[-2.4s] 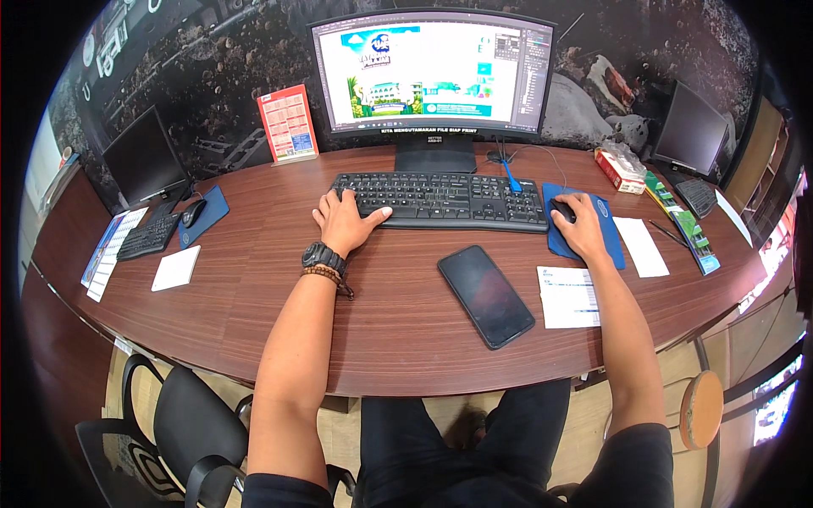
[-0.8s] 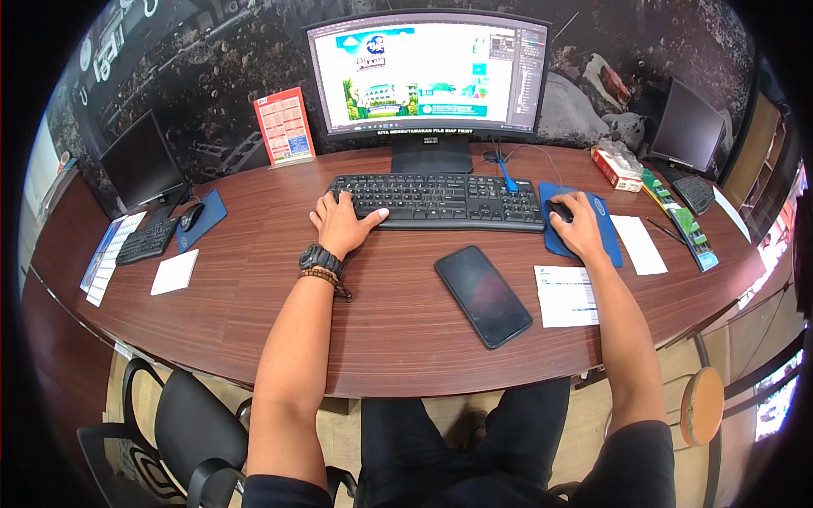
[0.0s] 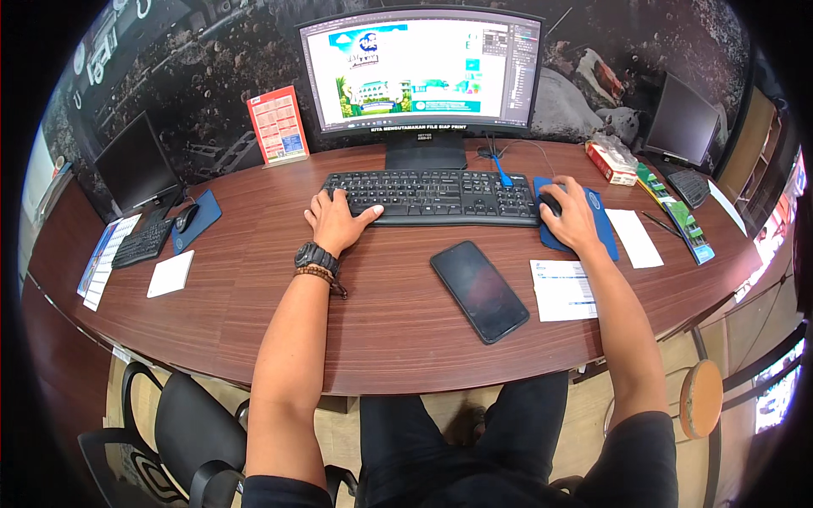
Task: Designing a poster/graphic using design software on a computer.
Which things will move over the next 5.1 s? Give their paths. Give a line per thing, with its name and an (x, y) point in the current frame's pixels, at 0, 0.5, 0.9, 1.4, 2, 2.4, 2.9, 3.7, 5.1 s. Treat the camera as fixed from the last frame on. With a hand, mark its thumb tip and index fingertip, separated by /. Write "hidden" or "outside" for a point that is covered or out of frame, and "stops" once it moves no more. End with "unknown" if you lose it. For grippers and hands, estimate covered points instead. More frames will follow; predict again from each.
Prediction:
left hand: (379, 210)/(342, 196) (382, 211)/(343, 194) (383, 210)/(344, 194) (382, 209)/(343, 194) (383, 210)/(343, 195) (383, 209)/(344, 195) (382, 209)/(344, 195) (381, 210)/(344, 195) (382, 210)/(361, 191)
right hand: (547, 205)/(546, 193) (506, 200)/(506, 194) (534, 197)/(533, 195) (538, 206)/(538, 204) (550, 204)/(553, 193) (548, 206)/(551, 193) stops

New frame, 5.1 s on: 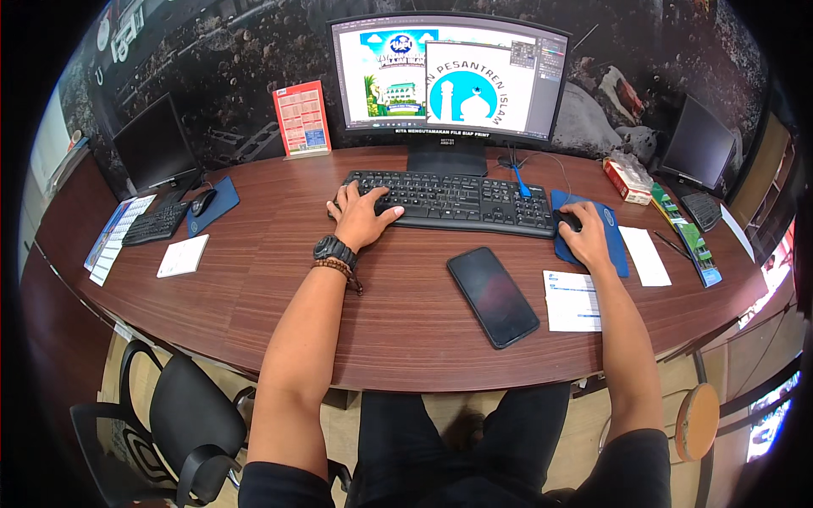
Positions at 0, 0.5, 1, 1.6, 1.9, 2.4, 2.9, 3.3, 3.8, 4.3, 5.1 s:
left hand: (400, 211)/(380, 191) (400, 212)/(381, 194) (399, 211)/(381, 194) (395, 199)/(360, 186) (393, 194)/(360, 187) (399, 204)/(376, 190) (406, 214)/(404, 203) (392, 211)/(373, 188) (395, 213)/(381, 195) (394, 213)/(381, 194) (411, 225)/(395, 193)

